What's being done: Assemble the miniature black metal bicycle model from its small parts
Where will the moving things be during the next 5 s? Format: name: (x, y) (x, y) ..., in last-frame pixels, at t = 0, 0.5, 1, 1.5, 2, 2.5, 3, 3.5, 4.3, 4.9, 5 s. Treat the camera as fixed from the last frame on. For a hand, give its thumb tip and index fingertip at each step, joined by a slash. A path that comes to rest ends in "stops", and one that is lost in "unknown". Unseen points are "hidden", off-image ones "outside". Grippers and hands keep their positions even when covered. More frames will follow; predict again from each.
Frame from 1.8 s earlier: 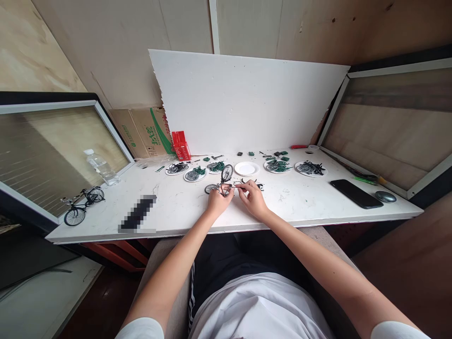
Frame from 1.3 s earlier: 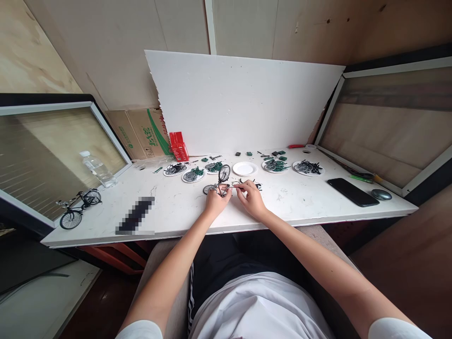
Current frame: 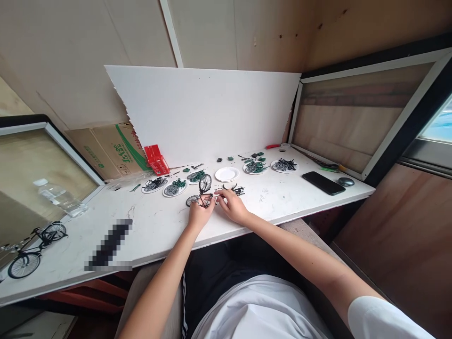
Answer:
right hand: (219, 198)/(214, 196) (221, 199)/(222, 197) (221, 199)/(222, 198) (220, 199)/(222, 199) (220, 196)/(224, 203) (220, 200)/(221, 200) (220, 197)/(225, 202) (220, 199)/(222, 200) (221, 198)/(224, 203) stops

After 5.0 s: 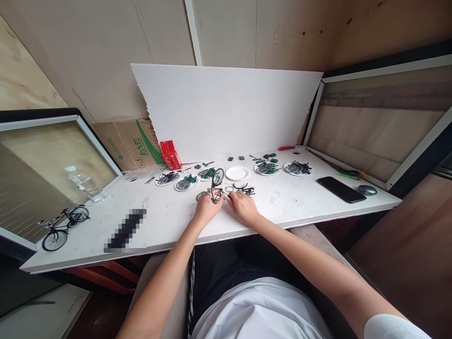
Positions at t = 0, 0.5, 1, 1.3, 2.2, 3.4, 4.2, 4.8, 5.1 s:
partly assembled miniature black bicycle frame with wheel: (217, 186) (222, 188) (222, 189) (220, 187) (222, 187) (225, 188) (227, 191) (225, 190) (223, 189)

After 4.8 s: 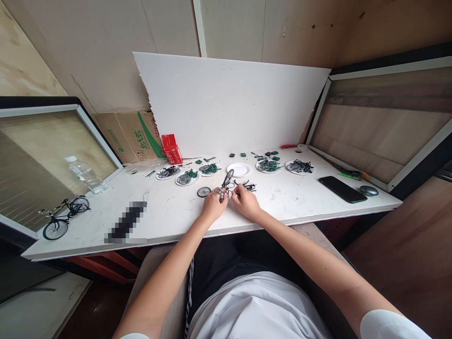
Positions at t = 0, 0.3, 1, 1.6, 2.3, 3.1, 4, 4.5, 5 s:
right hand: (233, 193)/(233, 194) (232, 191)/(233, 195) (232, 190)/(234, 196) (232, 192)/(234, 195) (233, 191)/(236, 195) (237, 186)/(238, 190) (237, 187)/(235, 185) (234, 185)/(235, 187) (235, 182)/(235, 184)

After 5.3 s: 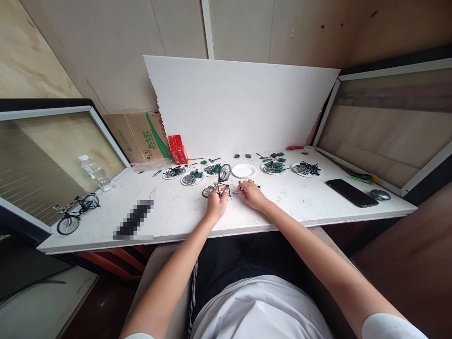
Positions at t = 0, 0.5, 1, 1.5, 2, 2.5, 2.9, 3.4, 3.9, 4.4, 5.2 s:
left hand: (227, 190)/(229, 189) (229, 189)/(231, 190) (231, 191)/(232, 193) (232, 192)/(233, 195) (232, 194)/(234, 194) stops
right hand: (242, 191)/(240, 194) (242, 181)/(238, 179) (241, 183)/(240, 185) (239, 185)/(238, 188) (237, 187)/(237, 190) (240, 188)/(236, 192) (239, 184)/(238, 191) (240, 184)/(248, 193) stops

